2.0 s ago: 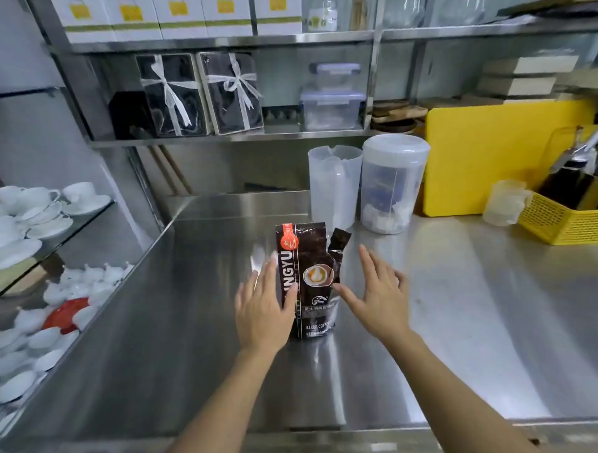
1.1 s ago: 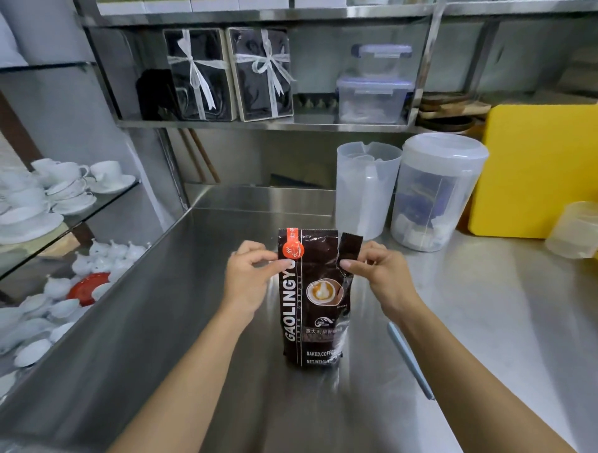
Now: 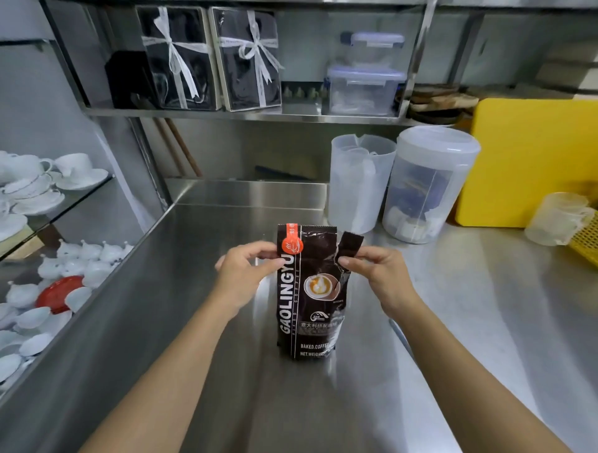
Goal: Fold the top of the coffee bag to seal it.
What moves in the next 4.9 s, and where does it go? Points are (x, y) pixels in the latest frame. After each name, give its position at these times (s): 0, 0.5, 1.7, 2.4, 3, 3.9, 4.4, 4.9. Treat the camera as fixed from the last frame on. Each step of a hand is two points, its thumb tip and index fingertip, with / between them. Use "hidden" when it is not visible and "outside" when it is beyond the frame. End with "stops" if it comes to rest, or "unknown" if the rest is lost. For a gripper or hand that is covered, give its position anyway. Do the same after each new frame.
left hand: (291, 254)/(287, 245) (301, 266)/(291, 255) (317, 267)/(305, 259) (284, 270)/(280, 265) (283, 251)/(283, 246) (288, 249)/(286, 240) (279, 249)/(291, 252) (299, 262)/(288, 267)
right hand: (338, 262)/(341, 263) (329, 281)/(331, 267) (308, 273)/(315, 253) (322, 270)/(322, 251) (337, 260)/(334, 248) (330, 255)/(333, 253) (356, 258)/(348, 254) (340, 259)/(339, 247)

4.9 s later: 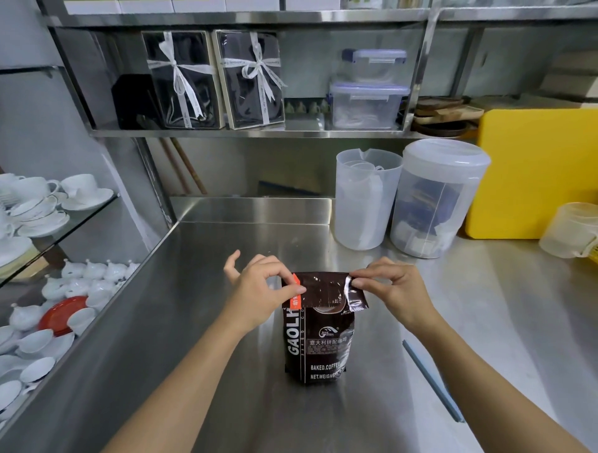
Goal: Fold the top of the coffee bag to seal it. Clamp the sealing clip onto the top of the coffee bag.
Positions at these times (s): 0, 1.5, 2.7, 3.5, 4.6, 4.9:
dark brown coffee bag: (320, 327) (319, 334) (322, 334) stops
light blue sealing clip: (434, 381) (434, 381) (434, 381) (434, 381) (430, 358) (408, 330)
left hand: (307, 285)/(295, 291) (302, 281)/(299, 287) (329, 269)/(332, 267) (356, 273)/(358, 278) (355, 275)/(350, 277) (356, 270)/(351, 272)
right hand: (350, 282)/(349, 270) (340, 283)/(338, 282) (344, 282)/(345, 280) (361, 295)/(372, 281) (432, 376)/(439, 377) (421, 354)/(423, 351)

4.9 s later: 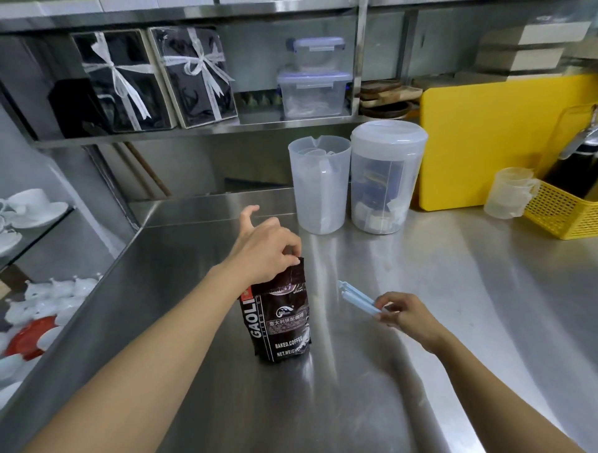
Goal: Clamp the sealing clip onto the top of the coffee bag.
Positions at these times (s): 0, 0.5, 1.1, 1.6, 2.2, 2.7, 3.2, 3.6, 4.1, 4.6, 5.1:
dark brown coffee bag: (278, 313) (280, 312) (283, 312) (279, 314) (289, 321) (284, 321) (285, 320) (281, 320) (281, 318) stops
light blue sealing clip: (363, 300) (323, 270) (306, 271) (291, 271) (279, 282) (267, 291) (270, 292) (262, 292) (268, 285) (262, 281) (262, 280)
left hand: (303, 250)/(300, 252) (305, 247)/(301, 250) (300, 247)/(301, 252) (294, 249)/(292, 252) (303, 244)/(307, 249) (256, 309)/(229, 295) unknown
right hand: (374, 319)/(375, 316) (332, 282)/(331, 277) (293, 277)/(291, 249) (291, 279)/(290, 262) (291, 290)/(289, 281) (285, 285)/(278, 271) (287, 283)/(280, 271) (283, 283)/(277, 269) (287, 268)/(286, 266) stops

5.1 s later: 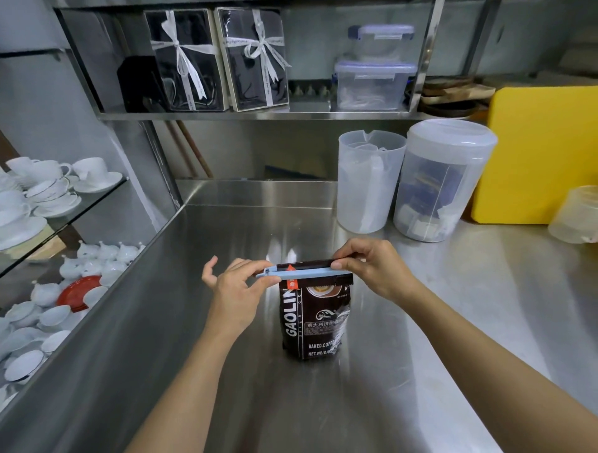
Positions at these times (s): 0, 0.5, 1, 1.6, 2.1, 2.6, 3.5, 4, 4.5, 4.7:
light blue sealing clip: (307, 273) (311, 271) (309, 271) (316, 270) (312, 269) (310, 270) (300, 269) (291, 264) stops
left hand: (274, 269)/(274, 266) (273, 270)/(273, 264) (277, 267)/(276, 264) (319, 268)/(308, 259) (315, 269)/(304, 265) (301, 270)/(289, 261) (286, 270)/(278, 264) (285, 263)/(267, 265) (283, 270)/(264, 286) (279, 274)/(268, 289)
right hand: (331, 263)/(331, 261) (337, 277)/(337, 260) (327, 273)/(332, 264) (326, 275)/(334, 266) (318, 266)/(325, 264) (322, 265)/(332, 261) (301, 269)/(300, 256) (294, 265)/(295, 251) (295, 259)/(299, 255) (288, 256)/(291, 250)

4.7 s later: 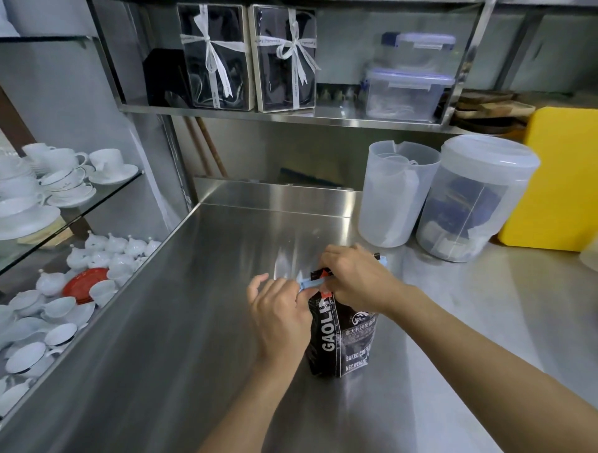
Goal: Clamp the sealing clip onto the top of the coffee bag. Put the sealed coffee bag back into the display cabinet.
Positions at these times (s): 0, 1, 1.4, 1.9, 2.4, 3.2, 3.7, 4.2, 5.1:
light blue sealing clip: (320, 280) (343, 275) (344, 276) (341, 277) (329, 272) hidden hidden hidden hidden
left hand: (311, 291)/(300, 309) (315, 286)/(301, 281) (325, 320)/(313, 321) (339, 363)/(312, 320) (337, 365)/(316, 321) unknown
right hand: (322, 273)/(325, 266) (354, 297)/(367, 250) (361, 307)/(379, 300) (359, 365)/(366, 311) (347, 367)/(361, 305) unknown

